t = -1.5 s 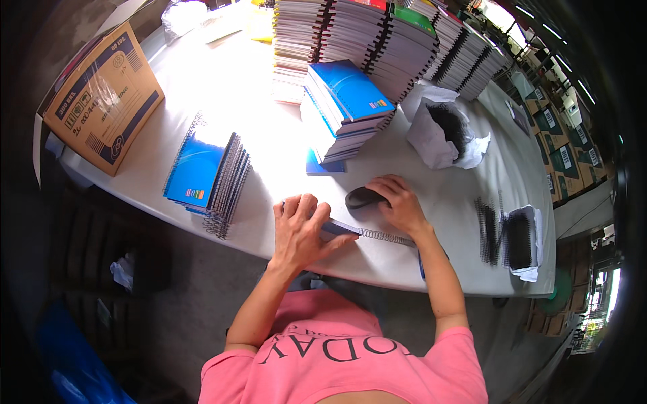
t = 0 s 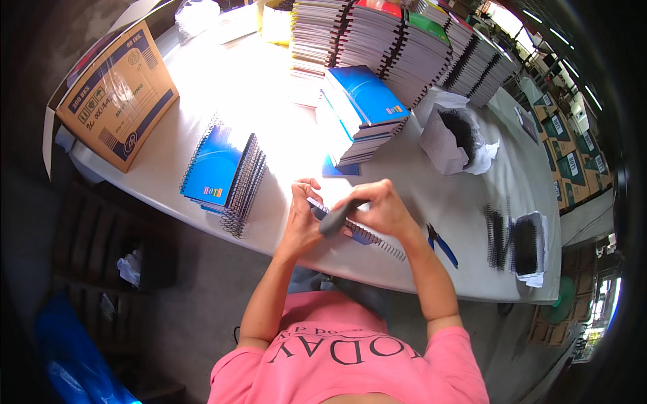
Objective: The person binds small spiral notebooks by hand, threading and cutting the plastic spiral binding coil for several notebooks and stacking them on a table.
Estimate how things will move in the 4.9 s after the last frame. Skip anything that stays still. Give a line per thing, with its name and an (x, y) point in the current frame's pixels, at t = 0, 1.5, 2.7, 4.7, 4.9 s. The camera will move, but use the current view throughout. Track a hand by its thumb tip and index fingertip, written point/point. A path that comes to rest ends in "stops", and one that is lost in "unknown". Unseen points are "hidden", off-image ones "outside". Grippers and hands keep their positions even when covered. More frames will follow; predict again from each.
black rubber pad: (342, 215) (364, 197) stops
blue-handled cutting pliers: (438, 242) (369, 260) (444, 245) stops
small blue notebook: (342, 223) (372, 196) (239, 222) (207, 166) (207, 166)
small blue notebook: (366, 95) (366, 95) (366, 95) (326, 219) (325, 216)
black spiral binding coil: (364, 233) (376, 195) (274, 200) (232, 171) (232, 171)
left hand: (351, 232)/(312, 194) (353, 219)/(326, 186) (260, 192)/(261, 125) (323, 217)/(323, 214) (335, 225)/(325, 210)
right hand: (354, 209)/(342, 200) (379, 250)/(362, 237) (270, 224)/(278, 134) (489, 228)/(499, 219) (495, 225)/(500, 218)

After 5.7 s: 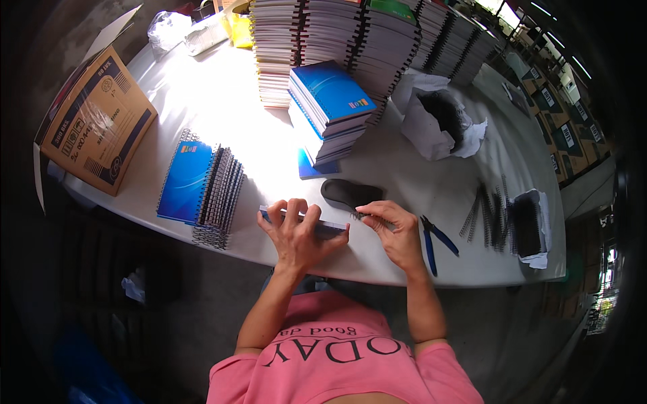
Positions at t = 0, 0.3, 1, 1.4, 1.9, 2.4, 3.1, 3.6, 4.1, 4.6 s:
black rubber pad: (352, 194) (352, 194) (347, 196) (357, 214) (354, 214) (332, 230) (318, 191) stops
blue-handled cutting pliers: (434, 238) (434, 238) (434, 238) (434, 238) (434, 238) (434, 238) (429, 231) (364, 244) (340, 241) (396, 231)
small blue notebook: (306, 223) (312, 220) (317, 230) (316, 233) (320, 232) (313, 225) (325, 219) (336, 211) (331, 198) (321, 202)
black spiral binding coil: (378, 219) (371, 230) (382, 245) (380, 246) (363, 241) (354, 233) (332, 205) (344, 198) (339, 190) (328, 186)
left hand: (341, 228)/(316, 215) (345, 230)/(318, 212) (343, 240)/(317, 221) (342, 242)/(315, 226) (334, 242)/(308, 222) (333, 231)/(287, 203) (305, 213)/(284, 190) (318, 208)/(250, 182) (315, 216)/(261, 195) (298, 201)/(241, 182)
right hand: (362, 220)/(359, 209) (356, 230)/(352, 223) (357, 209)/(350, 184) (365, 227)/(356, 219) (358, 213)/(349, 208) (334, 210)/(325, 200) (413, 240)/(429, 213) (359, 254)/(371, 224) (337, 245)/(343, 219) (386, 239)/(396, 220)

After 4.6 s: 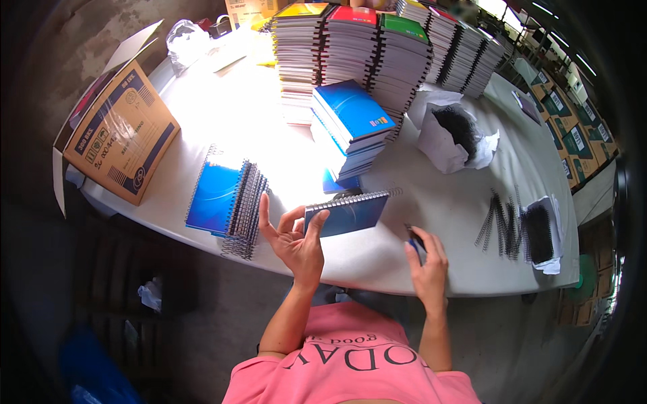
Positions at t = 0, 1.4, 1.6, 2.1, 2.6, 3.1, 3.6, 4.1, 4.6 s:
blue-handled cutting pliers: (416, 241) (457, 252) stops
small blue notebook: (346, 215) (214, 192) stops
small blue notebook: (354, 109) (368, 109) (372, 93) (345, 233) (355, 247) (350, 252) (350, 246) stops
black spiral binding coil: (351, 200) (236, 196) stops
black spiral binding coil: hidden hidden hidden hidden hidden (425, 241) (401, 247) (396, 250) (396, 254)
left hand: (324, 214)/(270, 195) (183, 230)/(155, 224) (186, 252)/(131, 255) (324, 237)/(343, 208) (377, 255)/(352, 237) (377, 254)/(352, 243) (376, 255)/(355, 243) (374, 254)/(357, 238) (376, 258)/(360, 236)
right hand: (406, 250)/(415, 232) (377, 111)/(391, 109) (385, 101)/(398, 96) (479, 208)/(499, 194) (504, 213)/(505, 193) (413, 240)/(409, 228) (386, 254)/(382, 242) (391, 250)/(384, 241) (391, 260)/(389, 251)

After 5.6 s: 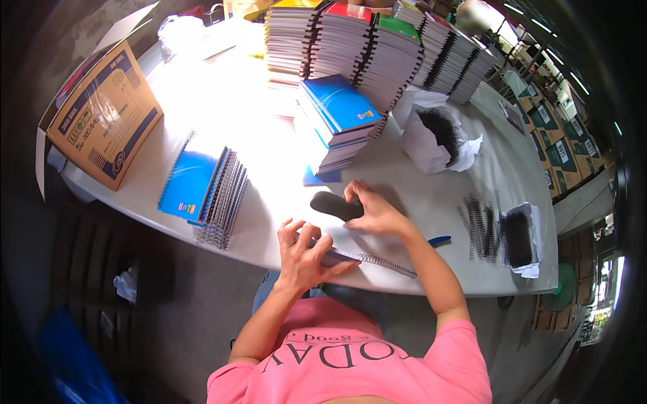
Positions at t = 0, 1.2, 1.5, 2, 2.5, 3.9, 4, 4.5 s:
black rubber pad: (338, 206) (367, 254) (357, 230) (366, 224) (400, 224) (343, 237) (341, 229) (337, 213)
small blue notebook: (334, 256) (330, 240) (329, 238) (345, 230) (343, 238) (329, 240) (332, 240) (337, 240)
black spiral binding coil: (387, 265) (386, 266) (382, 249) (379, 219) (386, 246) (363, 256) (363, 253) (356, 246)
left hand: (351, 261)/(326, 245) (350, 253)/(326, 235) (349, 248)/(326, 231) (350, 231)/(342, 221) (344, 239)/(336, 225) (345, 249)/(310, 209) stops
right hand: (351, 222)/(350, 198) (371, 243)/(361, 238) (370, 226)/(357, 219) (369, 247)/(375, 222) (390, 225)/(384, 217) (348, 226)/(343, 220) (346, 225)/(340, 219) (340, 222)/(334, 214)

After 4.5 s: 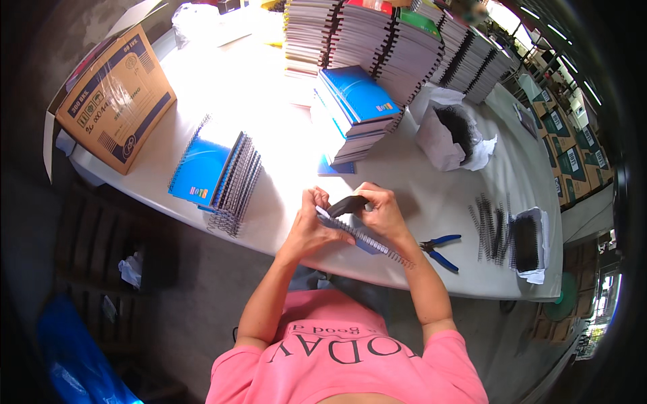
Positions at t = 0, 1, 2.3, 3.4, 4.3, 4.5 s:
black rubber pad: (349, 205) (343, 187) stops
small blue notebook: (349, 232) (364, 213) (344, 207) (204, 164) (210, 159) (210, 159)
small blue notebook: (359, 95) (359, 95) (359, 95) (359, 95) (379, 88) (378, 94)
black spiral binding coil: (368, 239) (371, 198) (352, 189) (189, 149) stops
left hand: (356, 242)/(320, 202) (347, 218)/(338, 207) (308, 203)/(308, 195) (175, 184)/(181, 164) (183, 225)/(152, 205) (272, 201)/(243, 167)
right hand: (352, 214)/(348, 206) (429, 261)/(443, 234) (411, 246)/(431, 228) (230, 108)/(230, 85) (392, 97)/(411, 92) (387, 113)/(404, 111)

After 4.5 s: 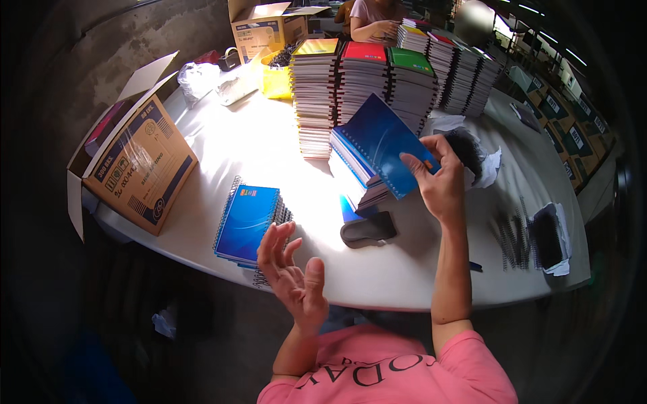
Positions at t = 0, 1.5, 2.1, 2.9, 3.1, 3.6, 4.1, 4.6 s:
black rubber pad: (368, 229) (368, 229) (368, 229) (371, 220) (420, 266) (386, 261) (383, 240) (374, 247)
small blue notebook: (388, 144) (362, 265) (367, 263) (371, 270) (366, 270) (363, 272) (372, 267) (374, 270)
black spiral binding coil: hidden (428, 266) (410, 268) (418, 282) (419, 280) (411, 289) (402, 269) (388, 270)
left hand: (314, 257)/(283, 229) (387, 268)/(369, 259) (392, 271)/(372, 252) (388, 278)/(364, 263) (384, 278)/(361, 266) (381, 281)/(358, 264) (380, 270)/(340, 242) (384, 272)/(338, 246)
right hand: (399, 159)/(413, 153) (423, 263)/(418, 248) (398, 274)/(392, 247) (385, 229)/(377, 217) (408, 258)/(399, 254) (400, 258)/(389, 252) (389, 247)/(380, 239) (373, 248)/(363, 242)

